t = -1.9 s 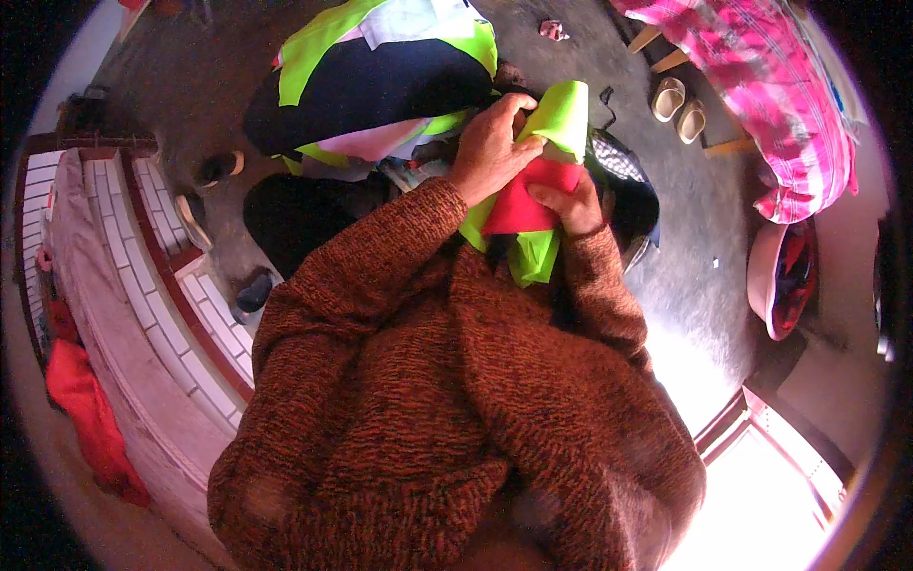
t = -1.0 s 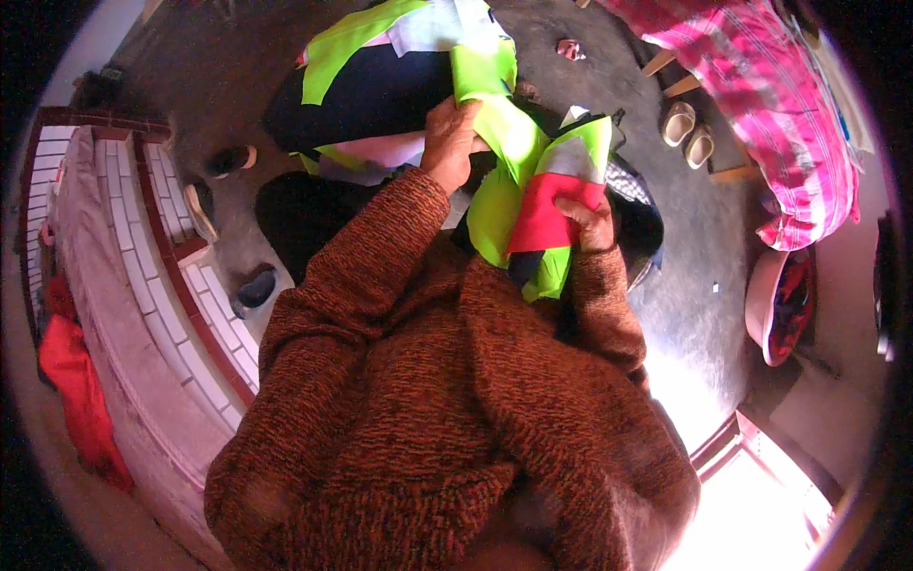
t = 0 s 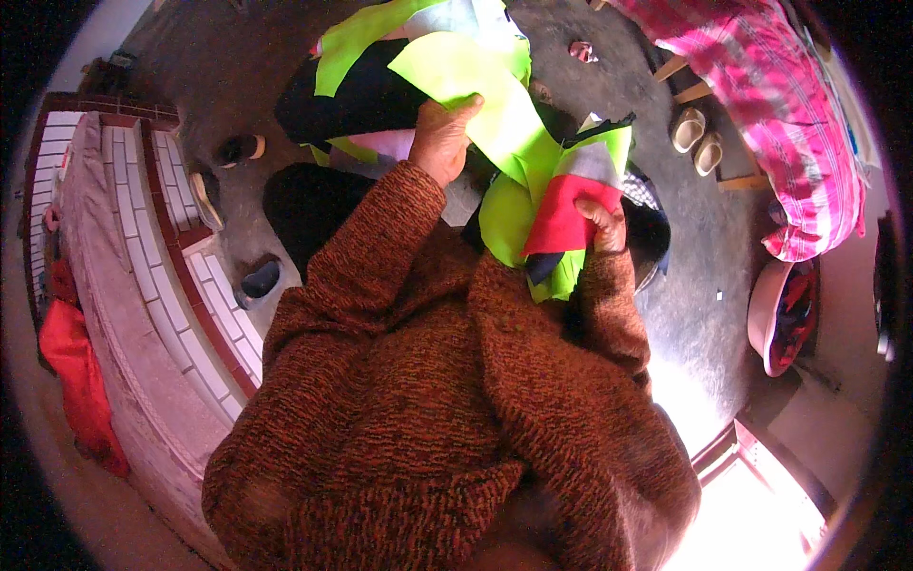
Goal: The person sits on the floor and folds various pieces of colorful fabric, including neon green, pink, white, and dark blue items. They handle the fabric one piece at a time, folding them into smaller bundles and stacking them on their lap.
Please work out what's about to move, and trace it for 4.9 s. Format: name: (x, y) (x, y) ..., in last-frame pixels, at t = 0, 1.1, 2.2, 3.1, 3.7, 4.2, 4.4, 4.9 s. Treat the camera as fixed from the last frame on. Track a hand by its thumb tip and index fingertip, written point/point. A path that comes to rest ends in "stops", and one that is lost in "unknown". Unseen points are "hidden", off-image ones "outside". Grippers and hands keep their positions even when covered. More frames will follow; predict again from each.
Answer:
long neon green fabric strip: (492, 107) (392, 53) (294, 44) (368, 86) (369, 82) (397, 61) (408, 69) (408, 69)
left hand: (483, 99)/(475, 77) (296, 7)/outside (157, 22)/(164, 8) (322, 58)/(304, 41) (327, 21)/(323, 9) (323, 29)/(330, 18) (303, 83)/(296, 71) (464, 154)/(466, 149)
right hand: (581, 205)/(582, 175) (582, 210)/(588, 175) (612, 210)/(614, 185) (598, 212)/(600, 189) (605, 233)/(609, 209) (608, 235)/(613, 211) (607, 226)/(613, 202) (608, 213)/(611, 191)

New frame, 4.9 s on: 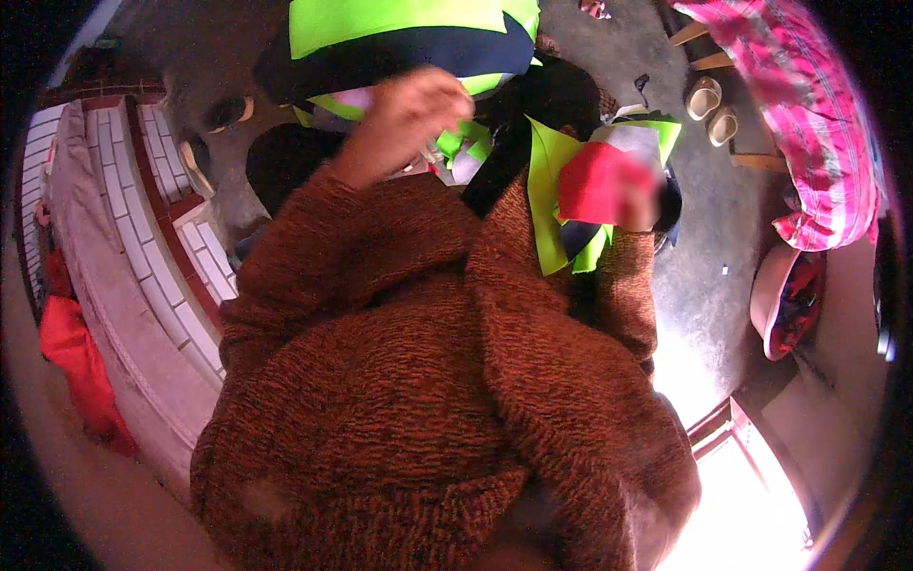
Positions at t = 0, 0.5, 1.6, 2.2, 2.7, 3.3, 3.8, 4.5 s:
bundle of red, green and navy fabric scraps: (591, 186) (596, 184) (599, 173) (604, 178) (614, 209) (630, 242) (630, 248) (603, 218)
left hand: (464, 110)/(466, 104) (551, 163)/(537, 150) (573, 198)/(594, 192) unknown
right hand: (621, 180)/(626, 156) (609, 186)/(628, 152) (584, 183)/(607, 146) (584, 180)/(593, 161) (589, 204)/(599, 190) (606, 249)/(614, 238) (605, 242)/(612, 233) (591, 220)/(595, 206)

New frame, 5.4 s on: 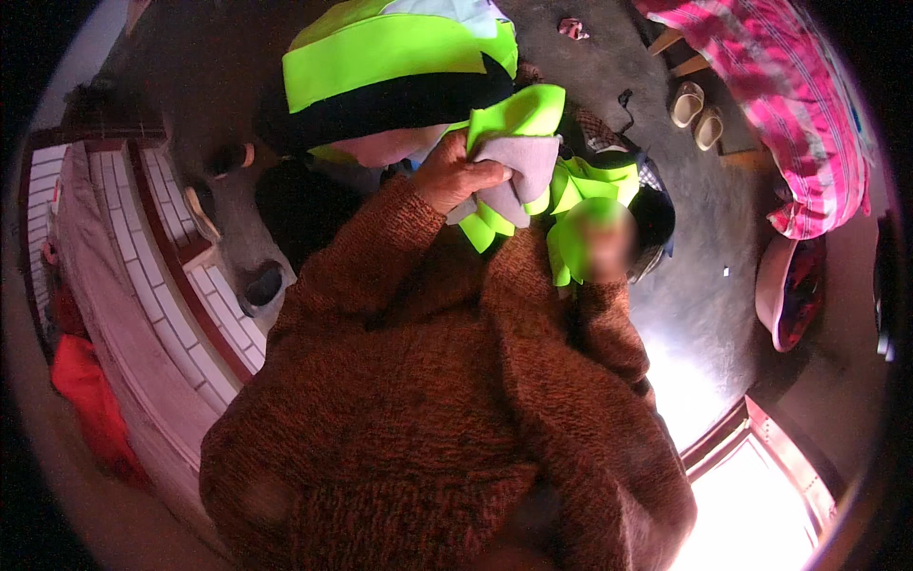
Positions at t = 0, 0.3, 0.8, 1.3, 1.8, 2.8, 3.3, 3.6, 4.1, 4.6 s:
bundle of red, green and navy fabric scraps: (588, 203) (610, 227) (601, 219) (588, 212) (592, 218) (581, 207) (585, 211) stops
small lilac-grey fabric piece: (519, 168) (581, 187) (568, 182) (560, 187) (553, 187) (557, 141) outside (426, 24) stops
broad neon green fabric piece: (521, 114) (572, 123) (556, 146) (538, 145) (512, 153) (550, 202) (544, 175) stops
left hand: (507, 173)/(522, 138) (564, 193)/(578, 151) (550, 205)/(559, 169) (526, 180)/(529, 144) (499, 153)/(498, 131) (536, 140)/(526, 135) outside (398, 7)/outside (405, 29)/(406, 8) (537, 147)/(526, 119)
right hand: (575, 211)/(595, 180) (588, 214)/(615, 189) (622, 218)/(615, 180) (569, 208)/(606, 172) (577, 204)/(598, 190) (588, 200)/(603, 185) (582, 205)/(602, 193) stops

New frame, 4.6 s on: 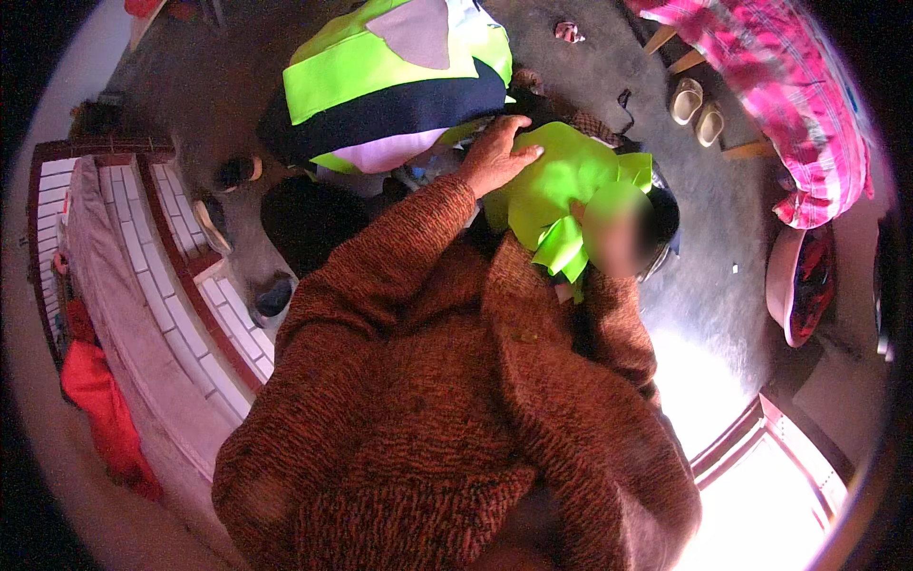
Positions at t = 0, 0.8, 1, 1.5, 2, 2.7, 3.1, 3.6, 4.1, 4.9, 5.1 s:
broad neon green fabric piece: (549, 174) (543, 167) (531, 147) (415, 41) (422, 49) stops
short neon green fabric piece: hidden hidden hidden (538, 180) (539, 183) (536, 176) (544, 182) (541, 182) (539, 180) (503, 167) (463, 125)
left hand: (537, 149)/(525, 122) (532, 122)/(523, 125) (528, 94)/(521, 99) (373, 32)/(364, 30) (375, 52)/(356, 36) (393, 84)/(377, 64) (540, 169)/(534, 151) (539, 163)/(529, 150) (535, 169)/(532, 168) (470, 124)/(478, 126) (421, 88)/(433, 84)
right hand: (578, 201)/(599, 195) (575, 203)/(598, 192) (576, 201)/(599, 193) (575, 203)/(600, 186) (576, 200)/(598, 182) (574, 197)/(599, 183) (573, 200)/(598, 185) (574, 198)/(599, 180) (577, 201)/(598, 198) (595, 198)/(606, 183) (602, 202)/(612, 189)

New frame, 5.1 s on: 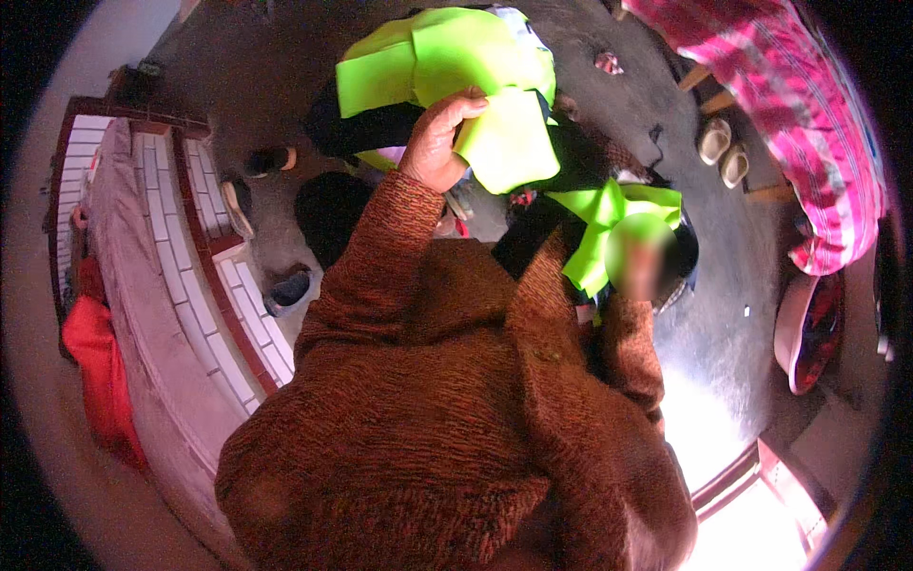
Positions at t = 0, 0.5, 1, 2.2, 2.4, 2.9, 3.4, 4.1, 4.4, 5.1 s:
short neon green fabric piece: (509, 140) (371, 68) (374, 75) (374, 75) (374, 75) (374, 75) (374, 75) hidden hidden hidden
pointed neon green fabric piece: (608, 208) (606, 207) (608, 203) (623, 200) (619, 184) (589, 157) (560, 150) (406, 93) (416, 85) (415, 98)
curved neon green fabric panel: (588, 264) (587, 260) (584, 255) (587, 251) (594, 243) (603, 237) (603, 236) (601, 238) (606, 238) (600, 232)
left hand: (475, 99)/(485, 97) (341, 58)/(341, 56) (345, 65)/(322, 58) (608, 190)/(605, 182) (595, 165)/(591, 158) (558, 133)/(557, 123) (555, 141)/(557, 130) (368, 67)/(356, 61) (389, 90)/(361, 65) (558, 157)/(557, 131)
right hand: (627, 232)/(638, 220) (623, 228)/(634, 220) (626, 224)/(634, 211) (618, 229)/(623, 223) (624, 233)/(628, 218) (639, 245)/(632, 197) (644, 235)/(629, 196) (642, 243)/(627, 197) (643, 236)/(627, 203) (651, 230)/(630, 196)

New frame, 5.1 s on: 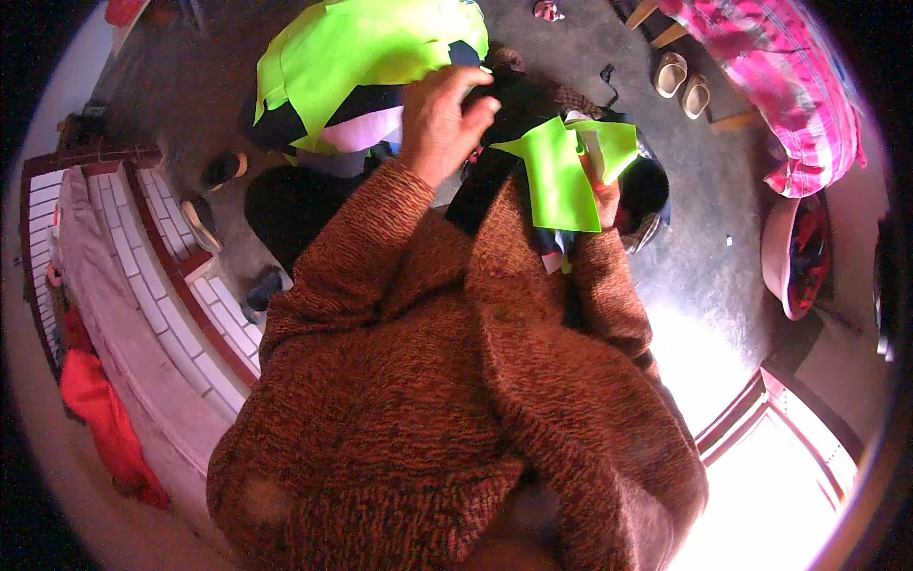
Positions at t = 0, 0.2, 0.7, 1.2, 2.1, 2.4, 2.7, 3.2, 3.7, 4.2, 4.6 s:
bundle of red, green and navy fabric scraps: (573, 177) (578, 176) (581, 173) (583, 180) (578, 184) (576, 180) (572, 182) (575, 179) (574, 177) (584, 162) (536, 162)
curved neon green fabric panel: (556, 176) (558, 175) (559, 185) (528, 189) (501, 140) (418, 53) (393, 74) (373, 74) (361, 67) stops
left hand: (494, 104)/(487, 77) (541, 141)/(534, 120) (519, 146)/(520, 142) (494, 129)/(501, 140) (474, 113)/(472, 72) (395, 38)/(376, 3) (356, 72)/(327, 46) (325, 70)/(291, 51) (405, 75)/(386, 34) (407, 74)/(390, 34) (419, 78)/(395, 44)
right hand: (611, 166)/(583, 134) (610, 168)/(584, 131) (602, 167)/(586, 133) (573, 165)/(584, 145) (587, 163)/(591, 146) (591, 159)/(599, 142) (589, 158)/(592, 147) (586, 157)/(589, 150) (590, 163)/(595, 146) (611, 154)/(597, 147) (553, 166)/(546, 159)

